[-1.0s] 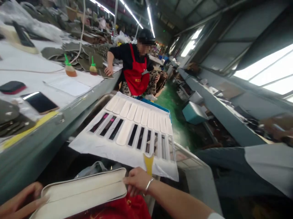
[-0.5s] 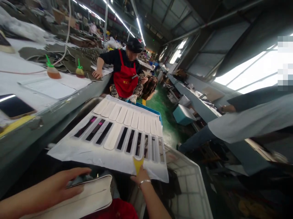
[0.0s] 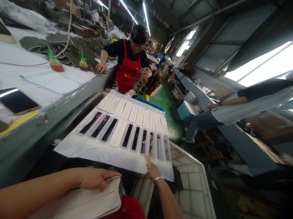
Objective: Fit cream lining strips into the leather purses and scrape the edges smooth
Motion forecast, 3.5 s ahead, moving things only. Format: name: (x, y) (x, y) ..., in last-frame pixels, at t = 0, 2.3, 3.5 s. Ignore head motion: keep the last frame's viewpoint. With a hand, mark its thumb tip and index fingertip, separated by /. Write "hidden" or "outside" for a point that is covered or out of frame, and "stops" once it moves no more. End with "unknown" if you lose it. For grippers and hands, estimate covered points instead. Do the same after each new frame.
olive leather purse piece with cream lining: (80, 201) (62, 215) (66, 211)
left hand: (102, 191)/(120, 176) (49, 207)/(72, 198) outside/(58, 207)
right hand: (147, 166)/(146, 165) (93, 188)/(86, 186) unknown

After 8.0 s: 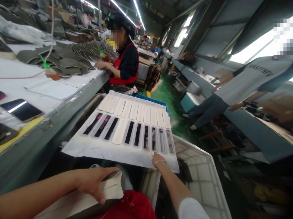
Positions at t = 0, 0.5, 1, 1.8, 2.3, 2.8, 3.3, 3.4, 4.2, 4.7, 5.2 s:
olive leather purse piece with cream lining: (80, 200) (91, 181) (90, 179) (91, 185) (88, 187) (84, 190) (77, 201) (78, 201) (68, 207) (65, 208) (61, 207)
yellow plastic scraper: (152, 154) (137, 168) (125, 169) (126, 173) (124, 174) (123, 179) (132, 186) (141, 186) (134, 206) (130, 200) (125, 196)
left hand: (100, 205)/(119, 169) (117, 162)/(122, 173) (112, 153)/(121, 173) (113, 163)/(116, 179) (111, 165)/(115, 179) (112, 167)/(117, 176) (114, 180)/(118, 170) (114, 179)/(117, 168) (112, 200)/(119, 169) (109, 196)/(119, 169) (103, 194)/(118, 170)
right hand: (152, 158)/(154, 157) (136, 176)/(138, 168) (117, 156)/(123, 164) (115, 160)/(121, 167) (114, 161)/(120, 168) (111, 164)/(118, 173) (119, 171)/(128, 178) (129, 169)/(138, 180) (131, 208)/(132, 199) (122, 196)/(123, 193) (116, 192)/(118, 193)

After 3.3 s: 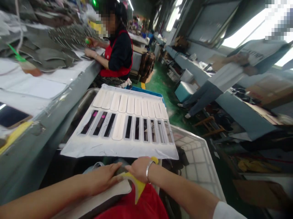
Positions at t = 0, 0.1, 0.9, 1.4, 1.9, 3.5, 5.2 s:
olive leather purse piece with cream lining: (89, 201) (90, 200) (81, 207) (78, 209) (74, 208) (74, 208) hidden
yellow plastic scraper: (140, 178) (148, 177) (144, 195) (140, 191) (135, 189) (124, 166) (51, 182)
left hand: (123, 176)/(124, 165) (122, 175)/(123, 164) (122, 193)/(125, 165) (120, 190)/(126, 164) (114, 189)/(125, 166) (115, 203)/(116, 178) unknown
right hand: (126, 166)/(135, 171) (136, 164)/(145, 172) (142, 198)/(141, 189) (132, 189)/(132, 186) (126, 187)/(127, 186) (119, 166)/(118, 164) outside/(34, 201)

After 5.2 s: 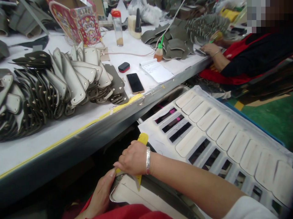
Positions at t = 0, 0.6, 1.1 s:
olive leather purse piece with cream lining: hidden (143, 196) outside
yellow plastic scraper: (137, 159) (148, 177) outside
right hand: (112, 167)/(124, 161) (129, 170)/(134, 168) outside

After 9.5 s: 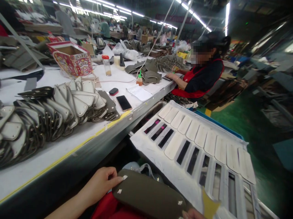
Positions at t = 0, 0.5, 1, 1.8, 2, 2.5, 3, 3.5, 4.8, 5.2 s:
olive leather purse piece with cream lining: (150, 195) (151, 198) (147, 196) (149, 198) (147, 197) (155, 203) (149, 196) (145, 196) (159, 208) (153, 203)
left hand: (123, 176)/(114, 183) (125, 178)/(114, 185) (162, 213)/(168, 189) outside/(183, 204) outside/(180, 199) (153, 197)/(151, 179) (121, 178)/(113, 185) (121, 179)/(112, 184) outside/(149, 186) (141, 217)/(150, 182)

